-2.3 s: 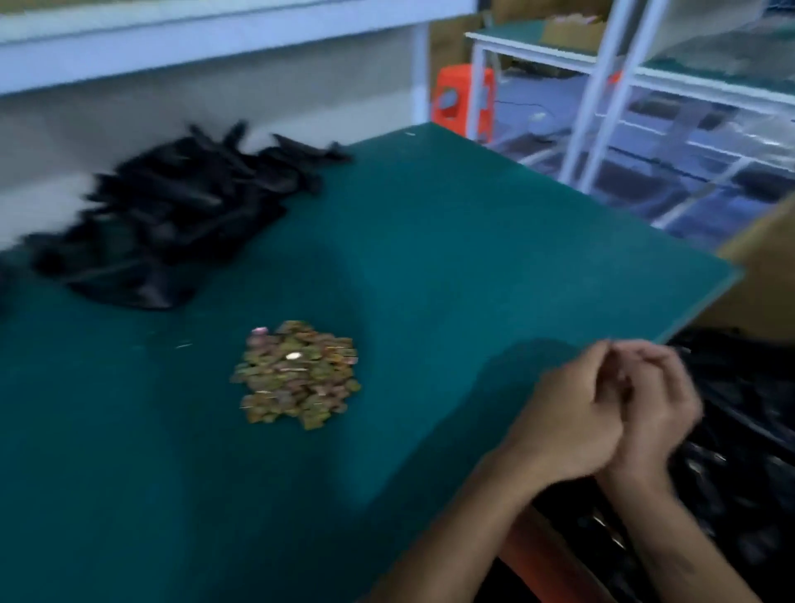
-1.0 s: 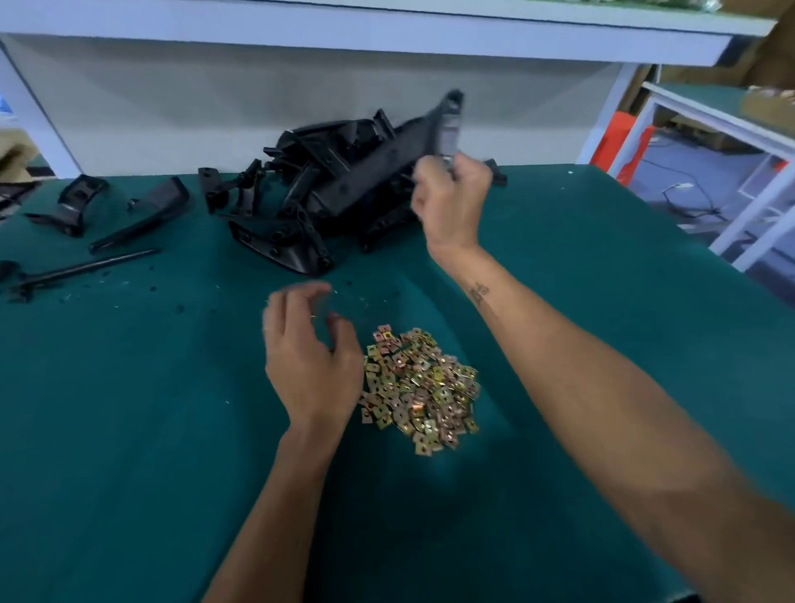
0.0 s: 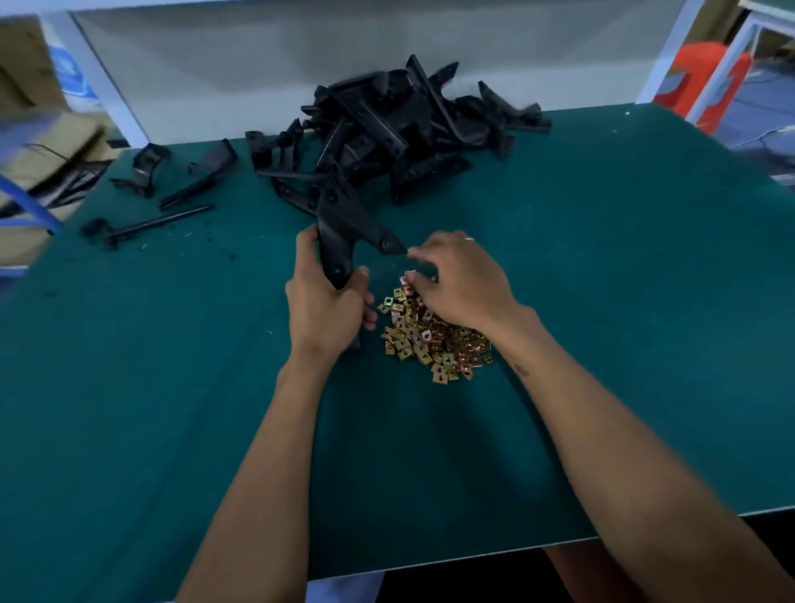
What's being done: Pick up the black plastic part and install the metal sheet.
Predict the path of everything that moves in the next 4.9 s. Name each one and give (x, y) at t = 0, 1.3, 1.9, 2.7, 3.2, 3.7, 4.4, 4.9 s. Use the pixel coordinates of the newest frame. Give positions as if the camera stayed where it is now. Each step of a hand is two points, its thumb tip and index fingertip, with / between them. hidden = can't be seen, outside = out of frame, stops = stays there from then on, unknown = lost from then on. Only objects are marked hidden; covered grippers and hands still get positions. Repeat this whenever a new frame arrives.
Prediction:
black plastic part: (342, 230) (375, 245) (384, 247) (389, 247) (381, 246) (355, 245) (365, 250) (402, 254)
small brass metal clip: hidden hidden (438, 246) (438, 248) (425, 254) (395, 238) (405, 243) (446, 266)
small brass metal clip: hidden hidden hidden hidden hidden hidden (440, 250) (439, 222)
left hand: (358, 270)/(338, 237) (380, 253)/(375, 255) (390, 257)/(381, 262) (399, 258)/(389, 256) (391, 253)/(382, 259) (368, 253)/(360, 263) (375, 256)/(367, 267) (410, 264)/(400, 261)
right hand: (407, 270)/(407, 254) (435, 252)/(431, 239) (440, 255)/(434, 243) (439, 252)/(431, 252) (436, 233)/(410, 256) (437, 273)/(431, 271) (442, 249)/(439, 248) (443, 231)/(444, 221)

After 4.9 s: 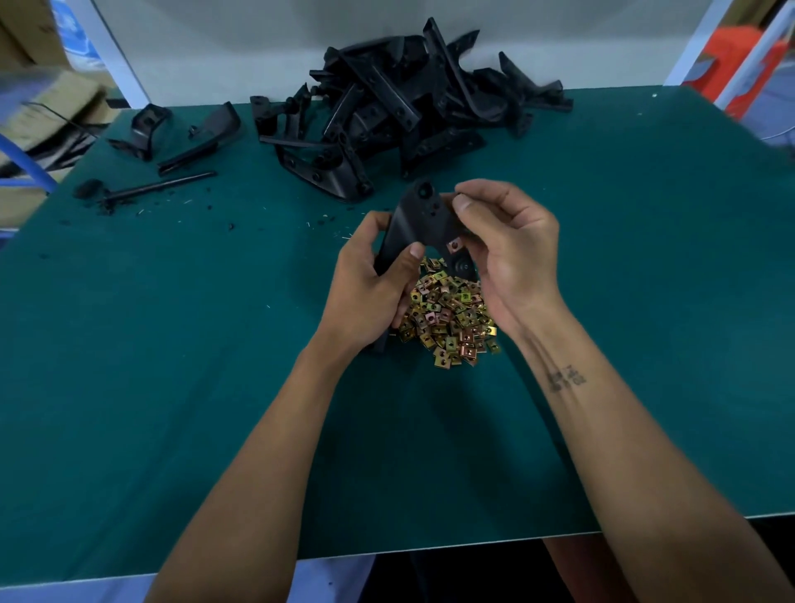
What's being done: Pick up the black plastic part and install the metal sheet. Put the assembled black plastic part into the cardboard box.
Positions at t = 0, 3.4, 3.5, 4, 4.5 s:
right hand: (455, 207)/(457, 196) outside (692, 221)/(686, 219) (425, 124)/(433, 139) (453, 94)/(471, 106)

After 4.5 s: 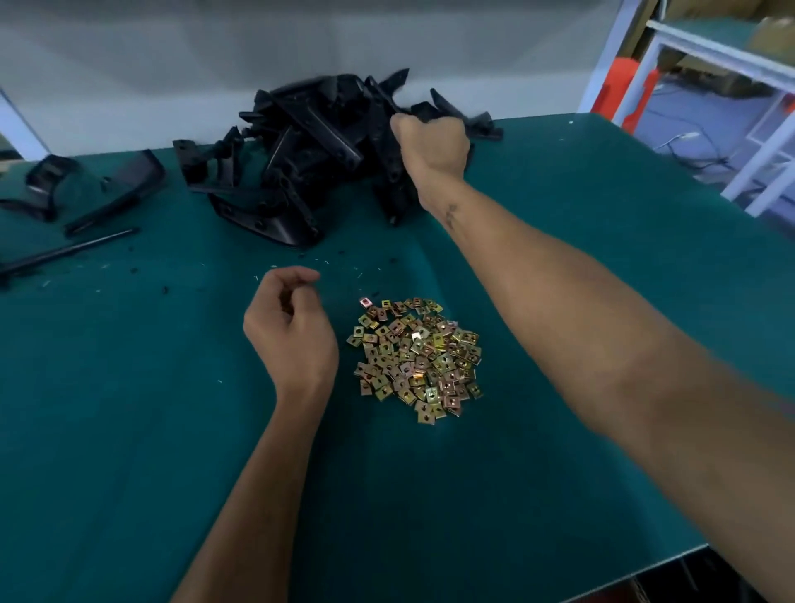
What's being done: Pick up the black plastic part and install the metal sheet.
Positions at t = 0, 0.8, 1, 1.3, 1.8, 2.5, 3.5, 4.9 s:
black plastic part: (395, 124) (364, 289) (298, 279) (312, 288) (317, 294) (352, 318) (368, 321) (355, 317)
small brass metal clip: hidden hidden hidden hidden hidden (406, 267) (400, 290) (382, 293)
left hand: (300, 294)/(318, 279) (362, 304)/(335, 319) (318, 298)/(300, 281) (319, 311)/(323, 287) (327, 295)/(337, 293) (390, 322)/(374, 353) (398, 325)/(378, 357) (384, 316)/(372, 356)
right hand: (398, 135)/(417, 147) (440, 214)/(427, 216) (423, 302)/(415, 294) (427, 301)/(424, 304) (409, 305)/(412, 301) (412, 274)/(404, 260) (395, 287)/(395, 279) (425, 259)/(402, 272)

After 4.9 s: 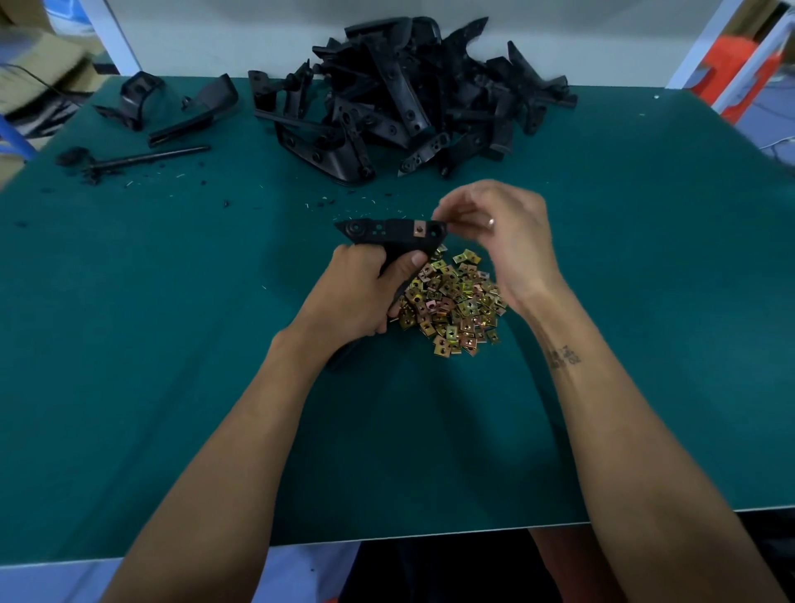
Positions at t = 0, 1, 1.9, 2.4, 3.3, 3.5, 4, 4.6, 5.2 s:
black plastic part: (391, 251) (395, 253) (407, 253) (411, 254) (410, 259) (409, 257) (396, 251) (396, 248) (400, 253)
small brass metal clip: (420, 229) (419, 230) (435, 240) hidden hidden hidden hidden hidden hidden
small brass metal clip: hidden hidden (434, 188) (398, 222) (401, 226) (399, 227) (399, 230) (407, 242) (410, 242)
left hand: (419, 251)/(401, 287) (421, 260)/(391, 296) (429, 263)/(407, 287) (427, 270)/(404, 285) (425, 276)/(406, 290) (420, 274)/(405, 287) (418, 270)/(403, 296) (416, 264)/(401, 296) (420, 262)/(403, 283)
right hand: (467, 202)/(443, 209) (448, 256)/(449, 253) (426, 199)/(427, 184) (400, 219)/(400, 207) (401, 219)/(404, 215) (402, 221)/(403, 217) (404, 224)/(403, 226) (405, 214)/(404, 217) (410, 225)/(420, 245)

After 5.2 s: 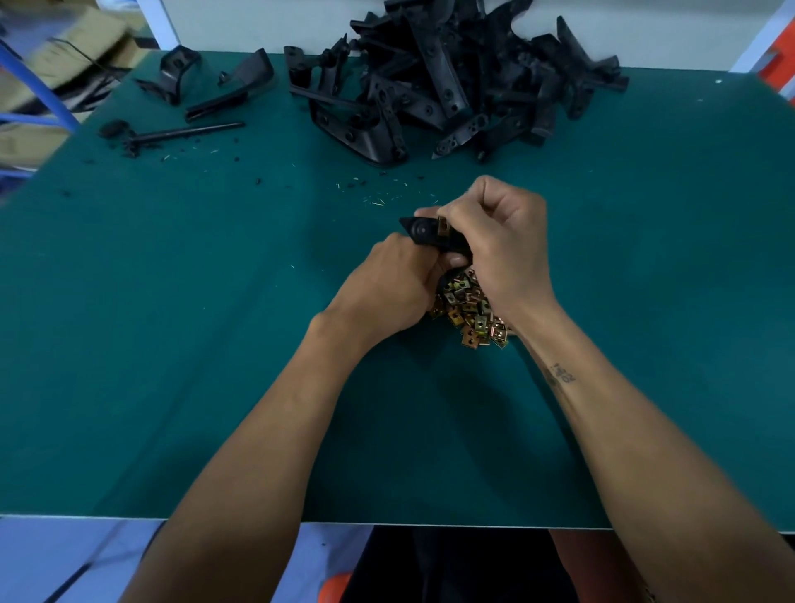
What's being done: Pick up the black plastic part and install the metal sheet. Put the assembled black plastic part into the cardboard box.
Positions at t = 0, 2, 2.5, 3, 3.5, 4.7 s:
black plastic part: (360, 137) (360, 137) (360, 137) (360, 137) (353, 133) (388, 224)
left hand: (452, 249)/(433, 269) outside unknown

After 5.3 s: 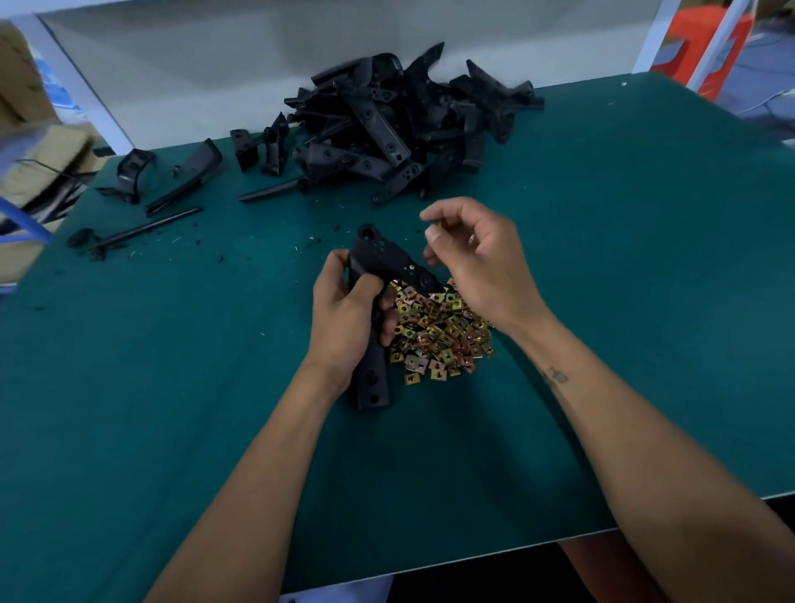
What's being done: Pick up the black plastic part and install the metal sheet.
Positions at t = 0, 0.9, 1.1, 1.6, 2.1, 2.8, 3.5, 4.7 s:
black plastic part: (370, 292) (367, 290) (367, 290) (373, 288) (363, 281) (362, 283) (354, 281) (364, 288)
small brass metal clip: (434, 225) (443, 238) (437, 239) (421, 243) (413, 238) (405, 241) (395, 246) (403, 255)
left hand: (378, 275)/(370, 270) (381, 281)/(367, 271) (383, 278)/(369, 269) (371, 248)/(381, 264) (367, 246)/(374, 264) (369, 249)/(372, 262) (357, 247)/(364, 260) (368, 256)/(379, 268)
right hand: (434, 230)/(423, 222) (446, 214)/(435, 224) (428, 238)/(430, 230) (422, 244)/(416, 227) (415, 235)/(420, 227) (407, 236)/(411, 233) (438, 205)/(406, 237) (409, 289)/(426, 295)

